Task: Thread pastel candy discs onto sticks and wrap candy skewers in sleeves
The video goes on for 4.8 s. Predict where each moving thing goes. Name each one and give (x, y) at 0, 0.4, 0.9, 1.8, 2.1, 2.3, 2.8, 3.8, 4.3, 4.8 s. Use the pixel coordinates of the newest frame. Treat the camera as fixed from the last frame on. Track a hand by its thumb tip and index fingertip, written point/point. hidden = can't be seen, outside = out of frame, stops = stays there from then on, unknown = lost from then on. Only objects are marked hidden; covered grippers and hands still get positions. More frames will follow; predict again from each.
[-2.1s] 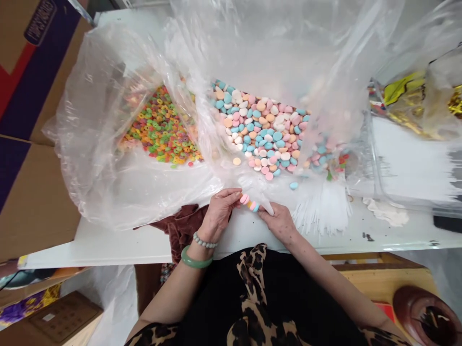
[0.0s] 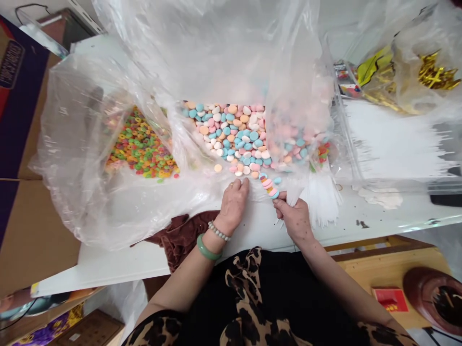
candy skewer with blue and pink discs: (270, 187) (266, 188) (250, 202) (249, 203) (248, 199) (241, 200) (174, 189) (122, 209) stops
bundle of white sticks: (292, 196) (287, 196) (268, 207) (260, 204) (262, 201) (258, 202) (187, 202) (185, 252) (299, 237) (268, 225)
brown cloth: (182, 235) (182, 235) (182, 235) (182, 235) (182, 235) (182, 235) (182, 235) (191, 238) (278, 260) (336, 230)
pink candy disc: hidden hidden (232, 184) (244, 198) (245, 196) (237, 196) (170, 182) (125, 199) stops
left hand: (243, 190)/(248, 183) (245, 193)/(253, 183) (228, 183)/(231, 178) (237, 189)/(243, 189) (236, 188)/(242, 184) (225, 190)/(230, 182) (161, 218)/(168, 215) (191, 248)/(194, 240) (274, 255)/(274, 246) (243, 225)/(240, 225)
right hand: (274, 199)/(276, 201) (271, 201)/(273, 203) (258, 212)/(257, 214) (253, 208)/(254, 214) (250, 208)/(253, 211) (242, 214)/(245, 212) (171, 217)/(174, 211) (189, 266)/(187, 242) (278, 257)/(276, 236) unknown

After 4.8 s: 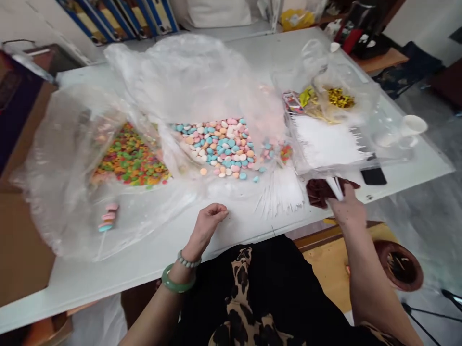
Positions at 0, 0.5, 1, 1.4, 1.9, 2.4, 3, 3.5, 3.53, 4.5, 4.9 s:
candy skewer with orange and white discs: hidden hidden (208, 201) (239, 181) (238, 187) (242, 187) (241, 188) hidden hidden hidden (235, 190)
bundle of white sticks: (248, 206) (231, 206) (225, 196) (252, 183) (253, 189) (257, 187) (255, 188) (254, 187) (255, 188) (257, 186) (246, 194)
brown cloth: (300, 206) (330, 191) stops
left hand: (228, 212)/(226, 213) (227, 202)/(229, 205) (206, 195)/(206, 203) (222, 175)/(225, 173) (215, 190)/(217, 189) (218, 187)/(219, 185) (217, 185)/(220, 185) (226, 185)/(230, 177) (226, 185)/(230, 179) (230, 184)/(234, 178) (221, 180)/(223, 176)

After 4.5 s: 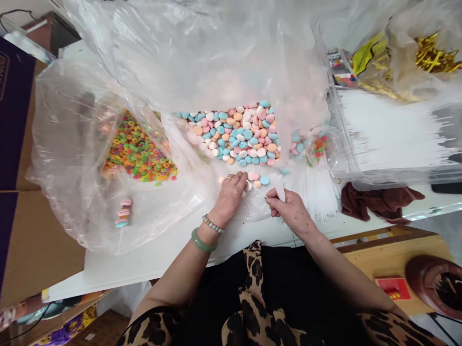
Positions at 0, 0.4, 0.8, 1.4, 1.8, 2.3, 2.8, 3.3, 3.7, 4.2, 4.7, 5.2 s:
candy skewer with orange and white discs: hidden (252, 196) (246, 205) (250, 202) (252, 199) (245, 200) (241, 201) (232, 206) (232, 209) (237, 214) (235, 212) (255, 192)
bundle of white sticks: (279, 193) (265, 202) (260, 209) (243, 203) (263, 197) (256, 194) (253, 195) (247, 199) (244, 209) (252, 210) (251, 208) (274, 192)
orange candy disc: hidden (236, 186) (229, 196) (244, 198) (252, 199) (245, 200) (241, 201) (232, 206) (232, 209) (237, 214) (235, 212) (256, 193)
red candy ring: hidden hidden hidden hidden hidden hidden hidden hidden (216, 202) (223, 210) (226, 211) (251, 188)
left hand: (245, 184)/(250, 177) (235, 185)/(237, 178) (226, 195)/(232, 187) (240, 202)/(245, 197) (185, 188)/(189, 182) (206, 178)/(211, 176) (171, 177)/(177, 175) (185, 191)/(186, 188) (214, 202)/(216, 198) (220, 203)/(226, 207) (222, 200)/(227, 204) (236, 197)/(239, 193)
right hand: (266, 199)/(267, 199) (264, 205)/(256, 203) (261, 212)/(253, 212) (248, 206)/(245, 212) (259, 203)/(256, 203) (249, 206)/(250, 206) (246, 206)/(247, 205) (238, 211)/(238, 212) (243, 213)/(237, 214) (244, 217)/(243, 220) (242, 218)/(242, 220) (257, 201)/(258, 200)

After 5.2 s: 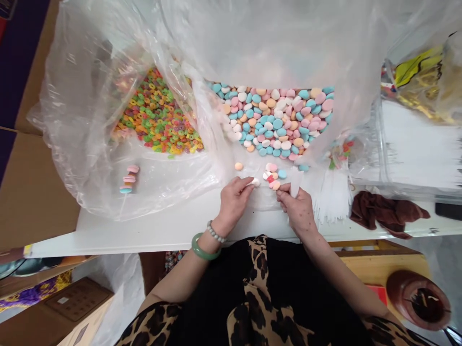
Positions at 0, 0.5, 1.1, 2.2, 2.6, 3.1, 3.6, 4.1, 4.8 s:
candy skewer with orange and white discs: (274, 184) (283, 179) (291, 179) (264, 191) (259, 191) (264, 185) (253, 188) stops
bundle of white sticks: (295, 186) (304, 185) (312, 185) (277, 196) (266, 191) (281, 187) (273, 190) stops
orange candy disc: (275, 185) (285, 181) (292, 180) (266, 193) (259, 192) (268, 189) (257, 192) stops
red candy ring: (271, 179) (280, 175) (288, 174) (262, 188) (263, 187) (264, 185) (253, 188) stops
white candy disc: hidden (268, 176) hidden (252, 178) (256, 180) (260, 182) (249, 185) stops
left hand: (254, 185)/(256, 182) (252, 172)/(256, 172) (277, 183)/(281, 181) (254, 174)/(255, 171) (257, 182)/(259, 180) (236, 175)/(233, 164) (182, 160)/(184, 160) (188, 166)/(189, 166) (194, 161)/(198, 159)
right hand: (275, 192)/(275, 192) (287, 187)/(287, 187) (294, 187)/(295, 187) (274, 197)/(269, 199) (267, 193)/(263, 199) (269, 190)/(266, 192) (259, 195)/(258, 196) stops

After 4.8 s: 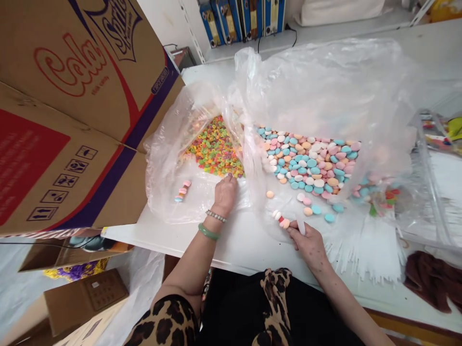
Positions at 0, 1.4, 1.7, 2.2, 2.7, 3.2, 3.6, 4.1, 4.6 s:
candy skewer with orange and white discs: (282, 219) (279, 224) (294, 223) (337, 218) (339, 217) (336, 215) (332, 218) (301, 221) (295, 220)
bundle of white sticks: (300, 224) (295, 230) (315, 230) (364, 239) (366, 238) (365, 235) (361, 235) (319, 232) (307, 229)
orange candy disc: (285, 223) (283, 228) (296, 226) (340, 225) (342, 225) (339, 222) (336, 224) (307, 228) (299, 226)
red candy ring: (282, 219) (280, 224) (300, 223) (337, 220) (339, 220) (336, 218) (333, 219) (303, 223) hidden
white candy disc: (277, 215) (276, 219) (291, 219) (336, 214) (337, 213) (334, 211) (330, 213) (298, 218) (293, 218)
yellow candy ring: hidden hidden (288, 215) (331, 207) (332, 205) (329, 204) (324, 206) (291, 212) (288, 213)
white candy disc: hidden hidden hidden hidden hidden (302, 209) (296, 207) (288, 205) (287, 209)
left hand: (233, 184)/(236, 183) (275, 213)/(274, 220) (292, 215)/(291, 220) (294, 202)/(297, 205) (303, 214)/(303, 210) (289, 202)/(288, 198) (298, 213)/(302, 211) (290, 201)/(288, 198) (290, 209)/(292, 206)
right hand: (288, 227)/(286, 229) (286, 229)/(283, 233) (300, 229)/(296, 232) (340, 228)/(339, 230) (341, 228)/(341, 230) (338, 226)/(337, 227) (335, 228)/(332, 228) (310, 231)/(307, 236) (304, 230)/(298, 231)

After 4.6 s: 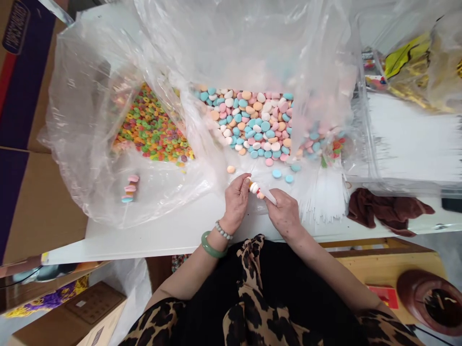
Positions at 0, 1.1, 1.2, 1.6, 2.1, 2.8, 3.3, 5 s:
candy skewer with orange and white discs: (256, 189) (166, 193) (156, 194) (143, 190) (137, 187) stops
bundle of white sticks: (269, 195) (201, 201) (183, 203) (153, 203) (177, 200) (218, 214) (301, 197) (319, 208)
thin white stick: hidden hidden hidden hidden hidden hidden (264, 209) (302, 179)
orange candy disc: (261, 194) hidden hidden (144, 196) (135, 195) stops
white candy disc: (254, 187) hidden hidden (142, 187) (136, 187) stops
yellow candy ring: (250, 184) hidden hidden hidden hidden (135, 183) stops
white candy disc: (248, 181) hidden hidden (137, 184) (135, 179) stops
left hand: (249, 179)/(252, 176) (193, 195)/(184, 175) unknown
right hand: (266, 196)/(261, 198) (188, 214)/(193, 212) (167, 211)/(173, 208) (137, 221)/(141, 207) (166, 210)/(170, 199) (212, 231)/(213, 230) (276, 201)/(274, 210) (309, 191)/(308, 191)

